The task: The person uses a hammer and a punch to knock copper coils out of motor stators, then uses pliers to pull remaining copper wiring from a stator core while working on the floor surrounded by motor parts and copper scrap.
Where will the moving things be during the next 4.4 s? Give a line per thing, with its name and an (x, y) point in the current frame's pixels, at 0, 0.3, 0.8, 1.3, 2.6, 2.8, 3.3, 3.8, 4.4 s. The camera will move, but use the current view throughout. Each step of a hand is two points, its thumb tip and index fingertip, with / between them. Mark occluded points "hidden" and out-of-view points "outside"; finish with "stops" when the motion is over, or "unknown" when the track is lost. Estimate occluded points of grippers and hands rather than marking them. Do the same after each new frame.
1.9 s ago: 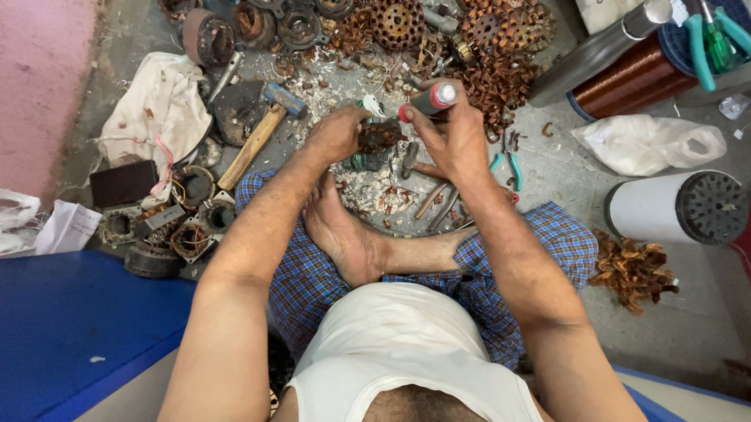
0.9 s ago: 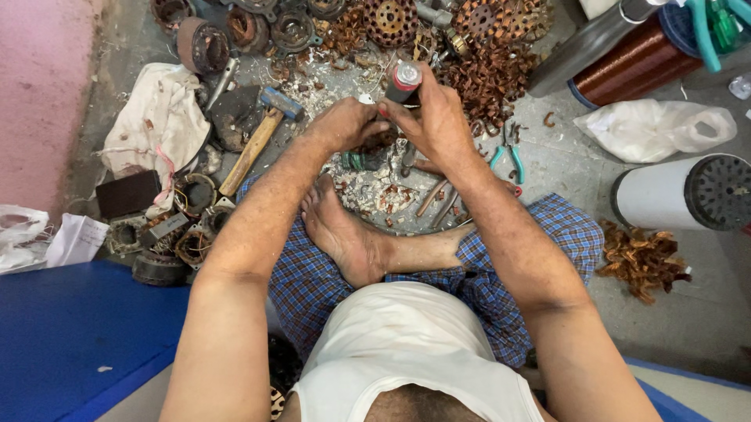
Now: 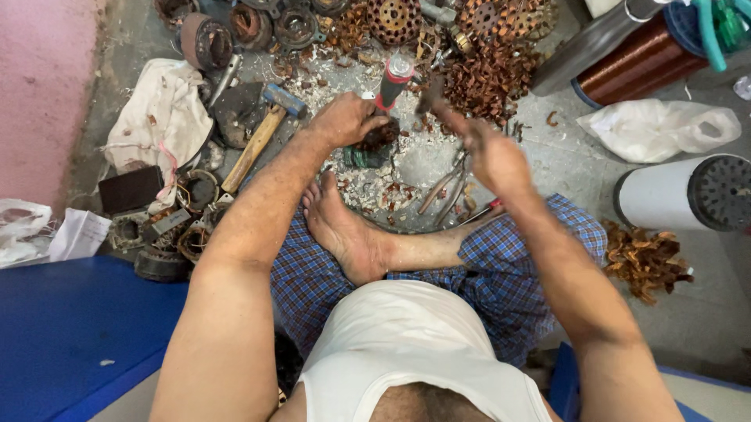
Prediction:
red and grey handled screwdriver punch: (388, 94) (389, 95) (387, 91) (388, 91) (375, 130) (381, 197) (422, 194) (453, 194) (453, 194)
small hammer with reddish-brown handle: (460, 124) (461, 85) (471, 82) (667, 57) (473, 181) stops
teal-handled long-nose pliers: (503, 151) (503, 151) (503, 151) (503, 151) (503, 151) (503, 151) (503, 151) (526, 139) (538, 149)
left hand: (386, 124)/(370, 122) (389, 125)/(372, 126) (385, 124)/(369, 117) (382, 128)/(368, 130) (368, 127)/(378, 119) (358, 123)/(381, 116) (361, 116)/(370, 104) (412, 124)/(378, 107) (390, 116)/(341, 108)
right hand: (472, 141)/(468, 137) (488, 96)/(494, 48) (529, 126)/(520, 88) (547, 112)/(556, 78) (368, 141)/(371, 109) (391, 223)/(385, 211) (435, 217)/(426, 202) (500, 147)/(526, 140) (514, 152)/(549, 148)

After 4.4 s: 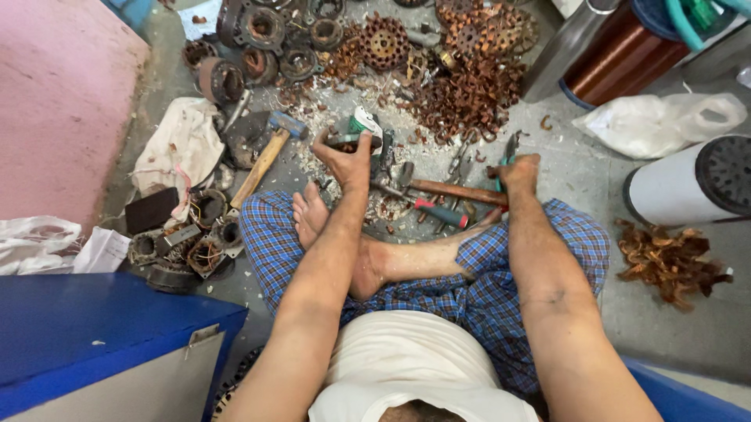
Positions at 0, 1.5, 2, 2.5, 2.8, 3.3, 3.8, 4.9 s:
round stator core with copper coils: (352, 142) (363, 127) (393, 132) (397, 133) (413, 142) (402, 143) (397, 138) (405, 139)
teal-handled long-nose pliers: (508, 157) (403, 169) (390, 174) (399, 177) (414, 186) (498, 123) (461, 155) (399, 181)
left hand: (366, 132)/(321, 126) (331, 128)/(361, 96) (361, 114)/(398, 114) (393, 133)/(388, 125) (417, 148)/(402, 136) (400, 140)/(386, 126) (387, 132)/(383, 125) (390, 131)/(386, 123)
right hand: (493, 165)/(527, 159) (418, 190)/(428, 195) (429, 182)/(411, 195) (429, 188)/(420, 202) (426, 201)/(442, 198) (506, 140)/(519, 135) (468, 173)/(475, 177) (434, 177)/(417, 193)

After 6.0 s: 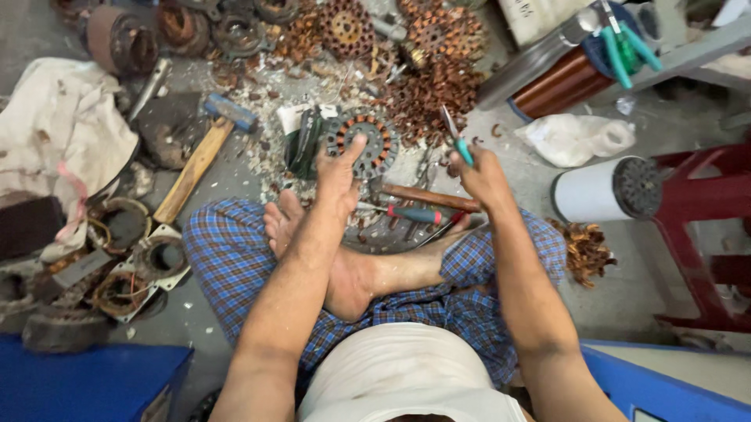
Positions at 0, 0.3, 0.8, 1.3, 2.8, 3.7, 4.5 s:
round stator core with copper coils: (360, 144) (363, 142) (372, 139) (393, 153) (359, 146) (373, 143) (367, 148)
teal-handled long-nose pliers: (460, 143) (419, 195) (408, 194) (411, 216) (490, 108) (411, 193) (483, 135)
left hand: (364, 139)/(349, 125) (363, 139)/(336, 129) (373, 141)/(339, 124) (384, 151)/(371, 130) (360, 146)/(330, 128) (373, 139)/(340, 124) (366, 140)/(354, 128)
right hand: (451, 160)/(454, 164) (417, 206)/(415, 214) (403, 196)/(401, 213) (425, 200)/(418, 240) (488, 129)/(494, 121) (409, 196)/(402, 212) (476, 142)/(484, 141)

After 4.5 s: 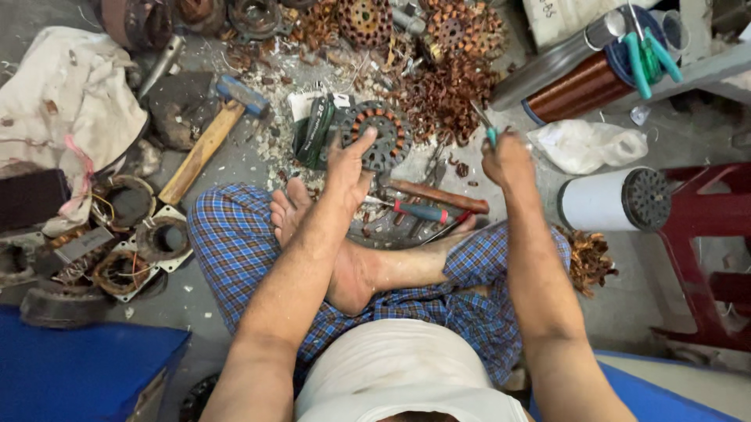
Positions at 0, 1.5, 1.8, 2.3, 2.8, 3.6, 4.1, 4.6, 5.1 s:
round stator core with copper coils: (374, 136) (374, 137) (371, 127) (374, 129) (389, 132) (373, 129) (377, 128) (387, 131) (390, 131)
teal-handled long-nose pliers: (490, 131) (466, 167) (488, 127) (424, 186) (410, 193) (483, 133) (418, 179) (415, 190) (408, 189)
left hand: (375, 128)/(362, 115) (374, 126)/(338, 119) (375, 128)/(354, 106) (376, 126)/(353, 112) (387, 131)/(372, 110) (375, 129)/(360, 122) (381, 130)/(361, 121) (386, 129)/(369, 114) (387, 126)/(377, 115)
right hand: (484, 137)/(491, 137) (452, 175)/(453, 183) (481, 135)/(491, 138) (424, 197)/(419, 203) (422, 188)/(402, 203) (475, 146)/(481, 152) (416, 195)/(419, 199) (410, 198)/(404, 203) (414, 191)/(406, 208)

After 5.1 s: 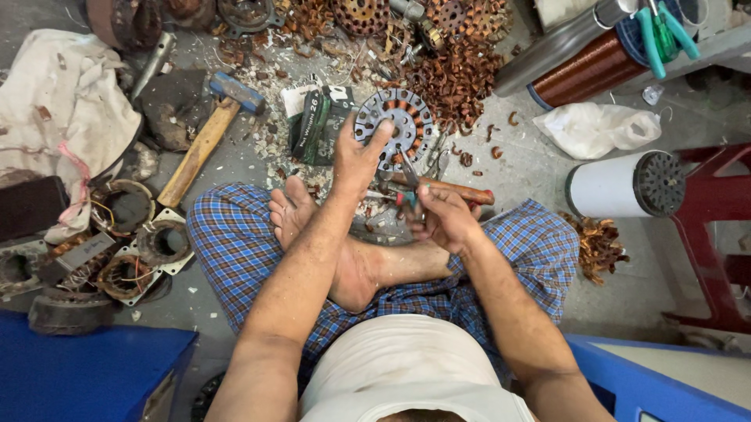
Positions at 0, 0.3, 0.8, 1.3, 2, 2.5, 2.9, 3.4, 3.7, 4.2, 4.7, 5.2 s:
round stator core with copper coils: (393, 128) (397, 130) (371, 127) (373, 122) (405, 133) (368, 126) (375, 122) (386, 127) (396, 135) (373, 131) (375, 133) (381, 133)
teal-handled long-nose pliers: (413, 185) (409, 190) (508, 111) (425, 178) (409, 194) (510, 105) (437, 178) (429, 177) (421, 196) (489, 134) (453, 170) (419, 182)
left hand: (389, 123)/(380, 111) (401, 140)/(383, 129) (370, 125)/(361, 118) (376, 124)/(356, 118) (399, 135)/(394, 118) (369, 131)/(361, 125) (379, 122)/(345, 119) (390, 131)/(371, 116) (387, 132)/(363, 130) (370, 134)/(343, 138) (380, 122)/(364, 113) (387, 129)/(351, 121)
right hand: (420, 187)/(411, 205) (406, 200)/(416, 193) (506, 128)/(518, 122) (426, 193)/(427, 200) (435, 191)/(403, 207) (501, 116)/(506, 125) (439, 192)/(436, 191) (421, 183)/(422, 199) (428, 192)/(414, 215) (473, 148)/(475, 152) (447, 181)/(443, 189) (412, 193)/(417, 200)

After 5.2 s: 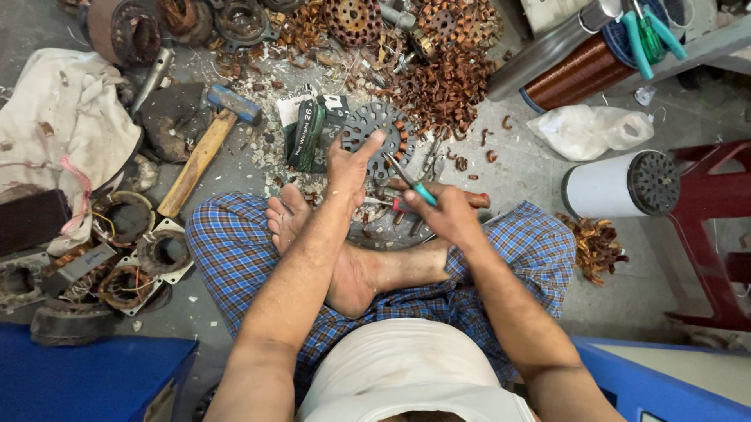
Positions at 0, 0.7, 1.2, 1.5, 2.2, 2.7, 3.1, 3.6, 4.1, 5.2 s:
round stator core with copper coils: (377, 138) (373, 133) (370, 135) (376, 136) (398, 141) (398, 139) (362, 130) (361, 130) (383, 137) (368, 131)
teal-handled long-nose pliers: (415, 186) (526, 103) (434, 183) (426, 188) (423, 204) (426, 200) (485, 154) (430, 182) (414, 187) (432, 183)
left hand: (382, 134)/(347, 127) (376, 134)/(365, 131) (374, 131)/(361, 125) (381, 135)/(363, 130) (388, 137)/(366, 134) (400, 142)/(382, 139) (363, 124)/(345, 120) (364, 130)/(334, 126) (386, 138)/(365, 121) (372, 131)/(342, 134)
right hand: (409, 198)/(414, 204) (514, 123)/(517, 116) (433, 197)/(429, 203) (423, 201)/(427, 208) (439, 195)/(425, 235) (421, 210)/(431, 203) (473, 163)/(479, 163) (428, 193)/(425, 197) (409, 195)/(403, 205) (432, 197)/(428, 199)

